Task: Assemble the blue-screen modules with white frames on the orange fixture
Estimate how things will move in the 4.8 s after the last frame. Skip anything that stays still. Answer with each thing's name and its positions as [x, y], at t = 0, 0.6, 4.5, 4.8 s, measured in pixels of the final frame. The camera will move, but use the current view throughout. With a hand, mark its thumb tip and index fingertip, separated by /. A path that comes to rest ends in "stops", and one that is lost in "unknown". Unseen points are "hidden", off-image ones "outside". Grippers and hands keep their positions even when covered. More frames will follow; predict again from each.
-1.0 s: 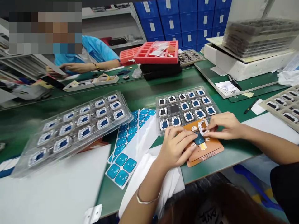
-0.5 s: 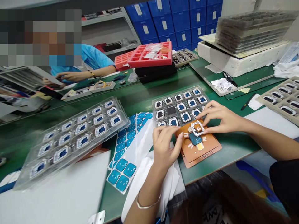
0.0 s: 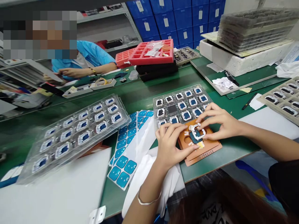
white plastic frame: [197, 132] [196, 136] [203, 110] [188, 104]
blue screen piece: [196, 136] [196, 136] [201, 112] [188, 104]
left hand: [198, 144]/[188, 128] [198, 144]/[190, 132] [201, 146]/[201, 137] [200, 148]/[202, 140]
right hand: [202, 137]/[199, 132] [200, 142]/[198, 137] [200, 118]/[202, 103] [181, 111]/[180, 101]

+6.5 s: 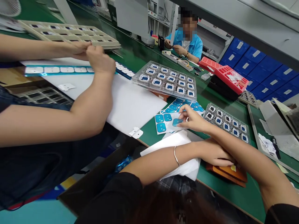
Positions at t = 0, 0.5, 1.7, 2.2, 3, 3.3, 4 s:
white plastic frame: [220, 113] [220, 113] [220, 113] [220, 115] [239, 151] [241, 154] [241, 155]
blue screen piece: [177, 123] [243, 153] [235, 158] [231, 159] [233, 160] [232, 160] [232, 157]
left hand: [231, 166]/[235, 167] [234, 159]/[229, 158] [230, 165]/[231, 162] [228, 168]/[230, 162] [231, 164]/[233, 161] [230, 163]/[231, 161] [230, 159]/[230, 145]
right hand: [176, 126]/[179, 116] [244, 154]/[241, 154] [245, 154]/[239, 151] [218, 118]/[218, 115] [244, 161]/[239, 157] [244, 162]/[240, 154] [243, 164]/[238, 157]

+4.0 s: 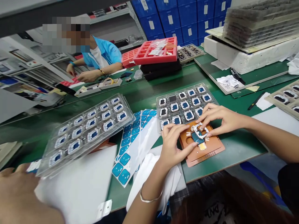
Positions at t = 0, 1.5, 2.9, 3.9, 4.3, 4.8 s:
white plastic frame: [200, 131] [197, 136] [202, 133] [176, 93] [172, 99] [172, 99]
blue screen piece: [198, 137] [198, 136] [200, 136] [176, 93] [172, 99] [172, 99]
left hand: [196, 141]/[189, 127] [197, 144]/[193, 131] [202, 158]/[196, 123] [202, 149]/[198, 140] [202, 147]/[202, 141] unknown
right hand: [207, 137]/[202, 131] [202, 144]/[200, 137] [207, 143]/[201, 126] [175, 98]/[172, 93] [147, 124]/[142, 127] [135, 178]/[127, 172]

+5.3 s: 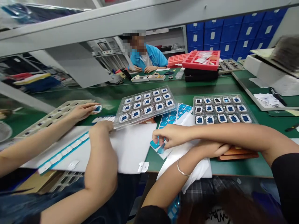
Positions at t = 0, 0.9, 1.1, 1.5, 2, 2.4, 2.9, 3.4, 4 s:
white plastic frame: [217, 100] [217, 100] [217, 100] [217, 100] [217, 100] [217, 100] [217, 100] [216, 102] [242, 125]
blue screen piece: [161, 149] [233, 130] [237, 129] [235, 132] [237, 136] stops
left hand: [217, 133]/[217, 128] [226, 136]/[229, 138] [228, 141]/[232, 135] [231, 145]/[232, 138] [232, 149]/[234, 138] [231, 148]/[232, 141] stops
right hand: [166, 148]/[158, 145] [240, 137]/[233, 141] [244, 131]/[238, 137] [242, 124]/[243, 129] [240, 125]/[240, 128] [240, 121]/[240, 126] [239, 111]/[235, 116] [214, 105]/[212, 102] [241, 123]/[237, 123]

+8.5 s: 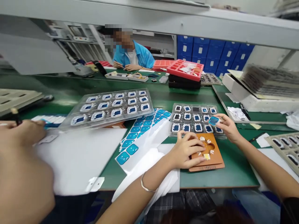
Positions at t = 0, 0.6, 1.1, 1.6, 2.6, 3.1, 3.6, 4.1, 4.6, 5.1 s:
white plastic frame: [214, 121] [203, 114] [196, 109] stops
white plastic frame: [177, 117] [177, 117] [177, 117] [177, 117] [177, 117] [177, 117] [177, 117] [177, 117] [177, 111] [206, 138]
blue screen piece: [214, 121] [203, 114] [196, 109] stops
blue screen piece: [132, 149] [132, 149] [133, 150] [132, 152] [210, 141] [205, 145] [205, 147] [205, 148] stops
left hand: [206, 158]/[207, 151] [210, 161]/[210, 150] [209, 164]/[210, 155] [208, 163]/[214, 153] [203, 156]/[205, 150] [199, 151]/[203, 148] [203, 155]/[205, 150] [204, 161]/[205, 153] [204, 160]/[207, 153] [204, 161]/[206, 150]
right hand: [213, 121]/[211, 116] [172, 118]/[171, 117] [141, 153]/[132, 148] [141, 154]/[130, 149] [214, 139]/[210, 142] [211, 149]/[205, 154] [217, 138]/[214, 145] [185, 119]/[180, 121] [176, 116]/[174, 110] [212, 141]/[209, 140]

